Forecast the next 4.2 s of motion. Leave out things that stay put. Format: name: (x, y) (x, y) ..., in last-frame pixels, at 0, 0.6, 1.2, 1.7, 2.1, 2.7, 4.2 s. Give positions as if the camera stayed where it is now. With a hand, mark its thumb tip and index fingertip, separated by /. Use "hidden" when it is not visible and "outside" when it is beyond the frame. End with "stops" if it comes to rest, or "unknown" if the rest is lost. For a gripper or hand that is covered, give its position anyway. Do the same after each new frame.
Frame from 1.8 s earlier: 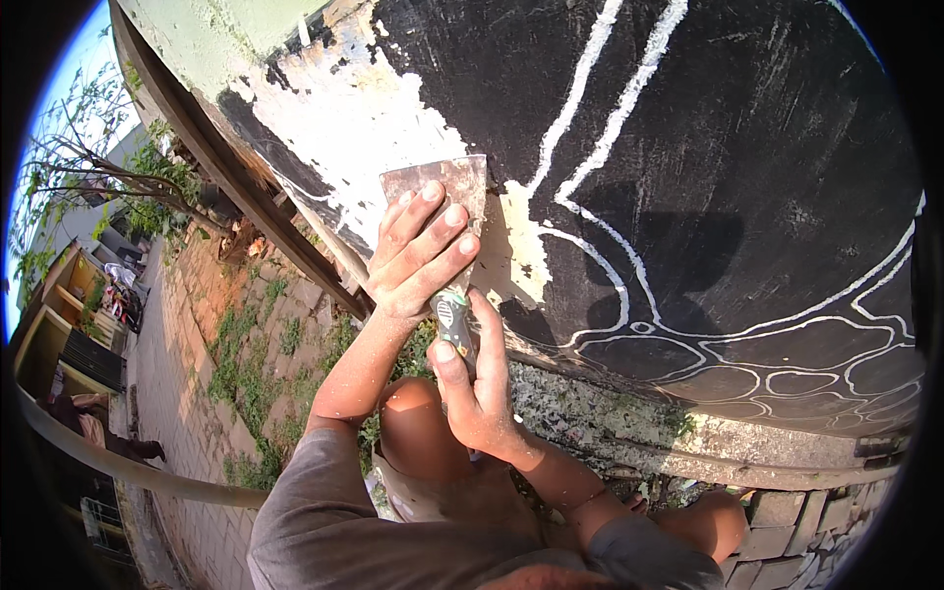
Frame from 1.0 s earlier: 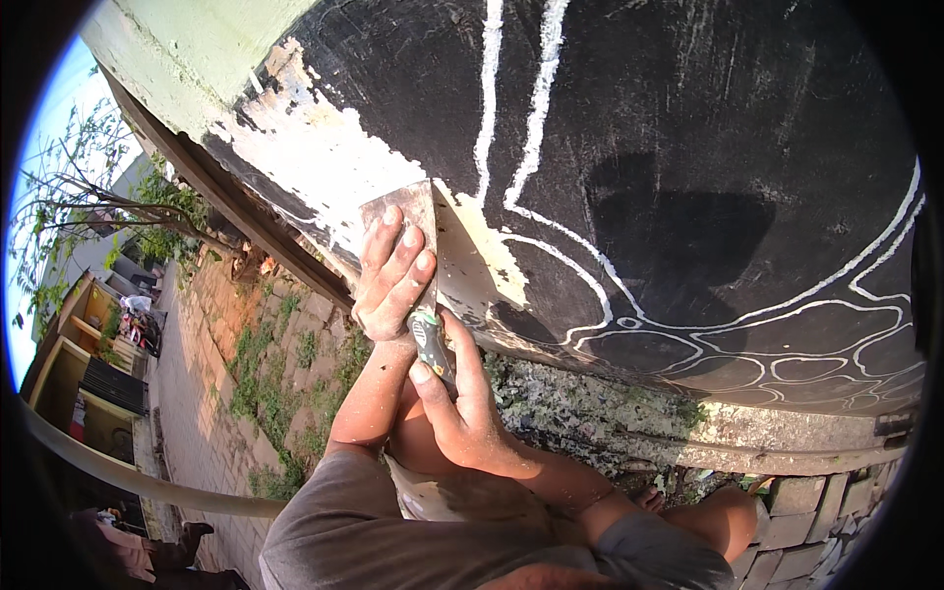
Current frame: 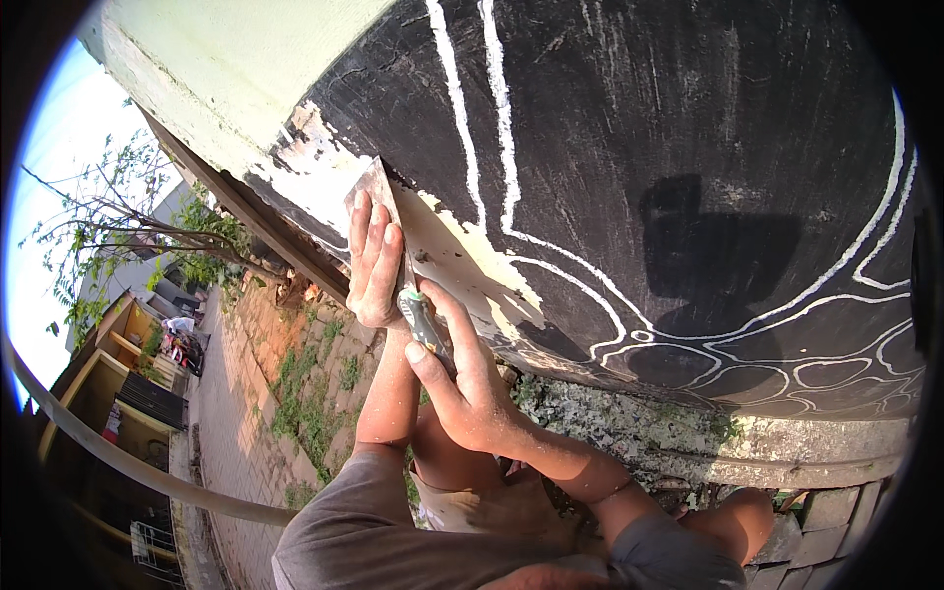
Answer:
metal paint scraper with gray-green handle: (406, 280) (420, 311) (409, 301) (375, 288) (375, 281) (434, 325) (455, 334)
left hand: (419, 248)/(409, 232) (419, 271)/(417, 256) (409, 256)/(403, 238) (395, 257)/(375, 235) (386, 227)/(369, 197) (431, 269)/(431, 250) (458, 280)/(455, 263)
right hand: (426, 355)/(432, 293) (428, 378)/(429, 317) (413, 375)/(419, 301) (386, 373)/(396, 298) (383, 363)/(394, 284) (433, 382)/(436, 322) (460, 392)/(459, 339)

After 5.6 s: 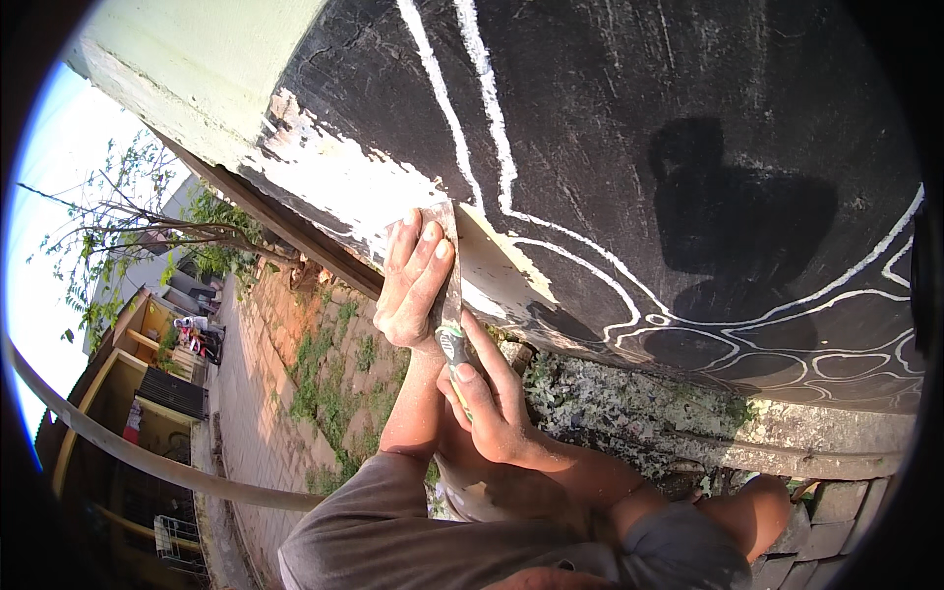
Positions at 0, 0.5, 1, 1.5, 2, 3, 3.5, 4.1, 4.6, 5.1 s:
metal paint scraper with gray-green handle: (450, 313) (464, 324) (453, 313) (455, 313) (421, 293) (370, 273) (404, 285) (375, 268) (490, 339) (555, 388)
left hand: (460, 262)/(453, 243) (471, 265)/(463, 245) (453, 258)/(444, 235) (459, 253)/(443, 228) (421, 232)/(405, 206) (377, 207)/(353, 175) (400, 220)/(380, 191) (371, 199)/(348, 171) (482, 307)/(462, 291) (432, 315)/(442, 279)
right hand: (463, 375)/(457, 322) (471, 384)/(469, 326) (464, 377)/(460, 324) (467, 374)/(459, 317) (448, 361)/(440, 292) (405, 344)/(391, 263) (422, 348)/(410, 273) (411, 342)/(396, 268) (486, 387)/(498, 335) (527, 401)/(529, 405)

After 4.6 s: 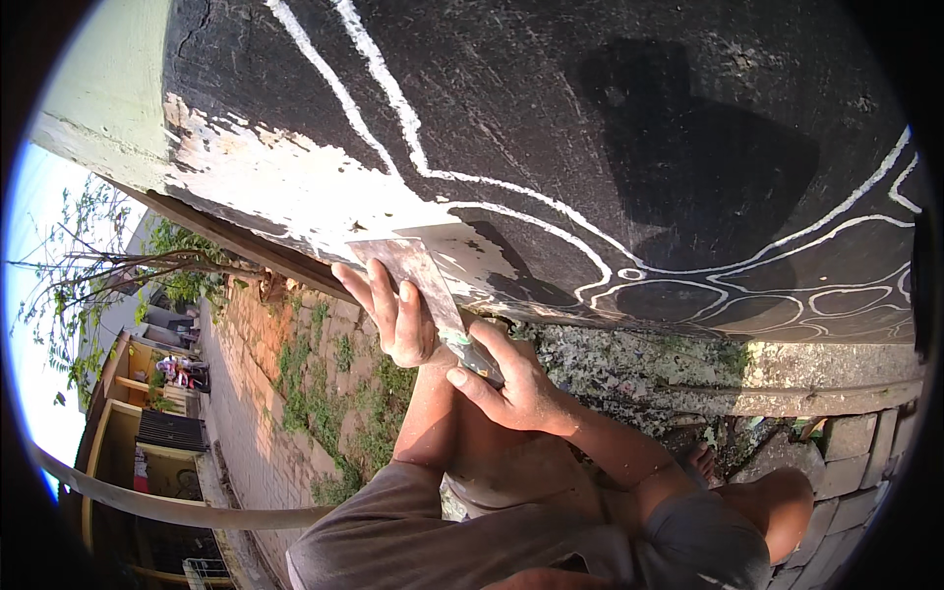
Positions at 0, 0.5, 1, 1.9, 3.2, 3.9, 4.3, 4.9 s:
metal paint scraper with gray-green handle: (447, 324) (535, 360) (528, 367) (521, 339) (507, 348) (509, 346) (507, 343) (476, 345)
left hand: (430, 290)/(403, 277) (381, 308)/(386, 266) (446, 376)/(455, 360) (507, 307)/(532, 313) (486, 303)/(513, 304) (490, 304)/(515, 305) (486, 301)/(513, 301) (414, 324)/(410, 302)
right hand: (453, 377)/(457, 317) (508, 378)/(512, 381) (526, 381)/(530, 371) (524, 356)/(528, 355) (508, 355)/(516, 348) (508, 356)/(516, 348) (505, 356)/(515, 347) (476, 361)/(481, 350)

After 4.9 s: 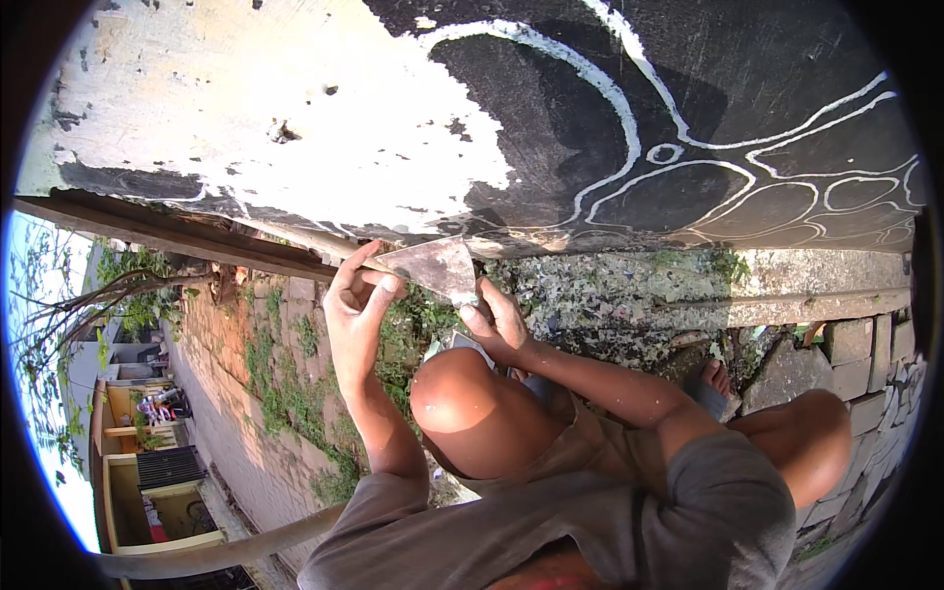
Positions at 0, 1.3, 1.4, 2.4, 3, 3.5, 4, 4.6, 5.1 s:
metal paint scraper with gray-green handle: (457, 288) (579, 280) (587, 248) (545, 259) (520, 266) (551, 286) (544, 293) (541, 277) (548, 278)
left hand: (380, 274)/(370, 250) (502, 436)/(506, 397) (535, 448)/(541, 411) (487, 245)/(471, 229) (412, 176)/(286, 160) (436, 161)/(326, 121) (438, 171)/(331, 120) (455, 170)/(332, 116) (456, 174)/(329, 115)
right hand: (460, 308)/(461, 294) (568, 306)/(543, 270) (551, 289)/(550, 252) (551, 301)/(590, 287) (508, 337)/(559, 327) (513, 341)/(565, 333) stops

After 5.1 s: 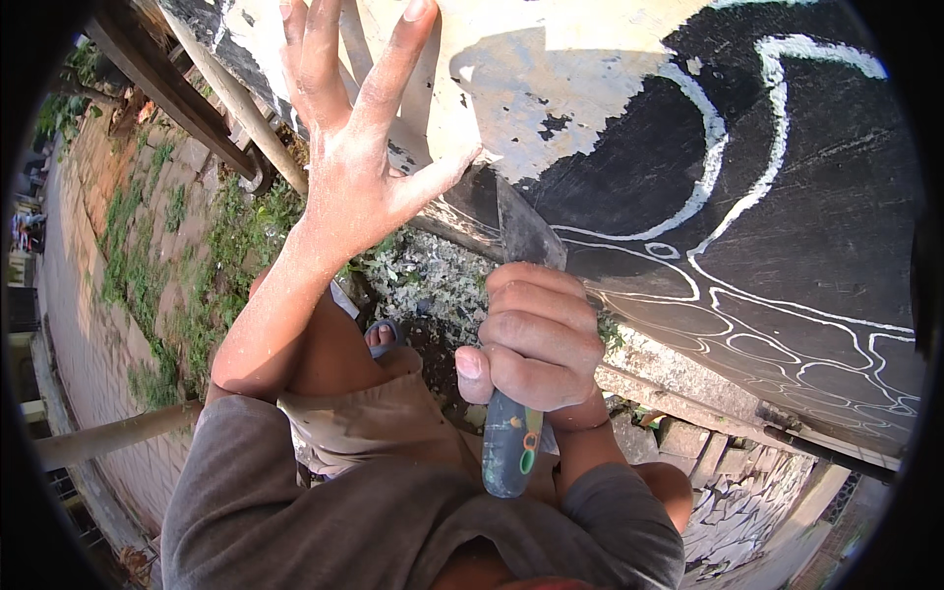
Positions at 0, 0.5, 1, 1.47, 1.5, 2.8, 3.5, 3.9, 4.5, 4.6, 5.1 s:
right hand: (462, 346)/(513, 364) (468, 339)/(522, 360) (463, 340)/(517, 361) (471, 339)/(521, 359) (474, 346)/(525, 366) (476, 311)/(522, 334) (468, 317)/(513, 339) (470, 325)/(519, 347) stops

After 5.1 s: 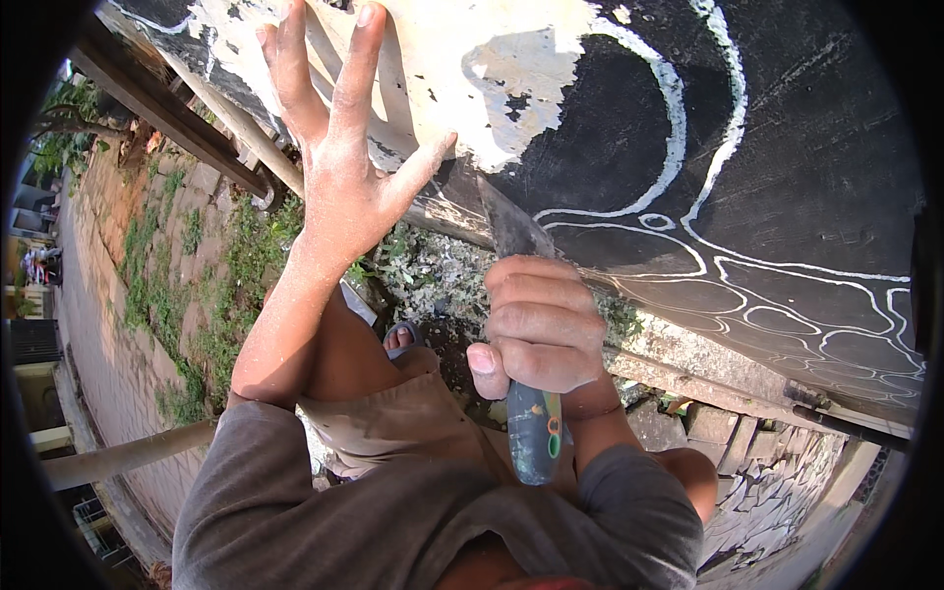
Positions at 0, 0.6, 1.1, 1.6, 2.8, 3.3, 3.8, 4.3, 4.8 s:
metal paint scraper with gray-green handle: (527, 295) (526, 264) (524, 273) (520, 283) (527, 288) (516, 271) (522, 263) (529, 285) (528, 274)
right hand: (464, 311)/(516, 331) (468, 297)/(514, 320) (467, 318)/(516, 337) (460, 319)/(513, 336) (464, 309)/(513, 333) (455, 287)/(501, 312) (471, 296)/(518, 319) (476, 311)/(526, 331) (471, 308)/(520, 331)

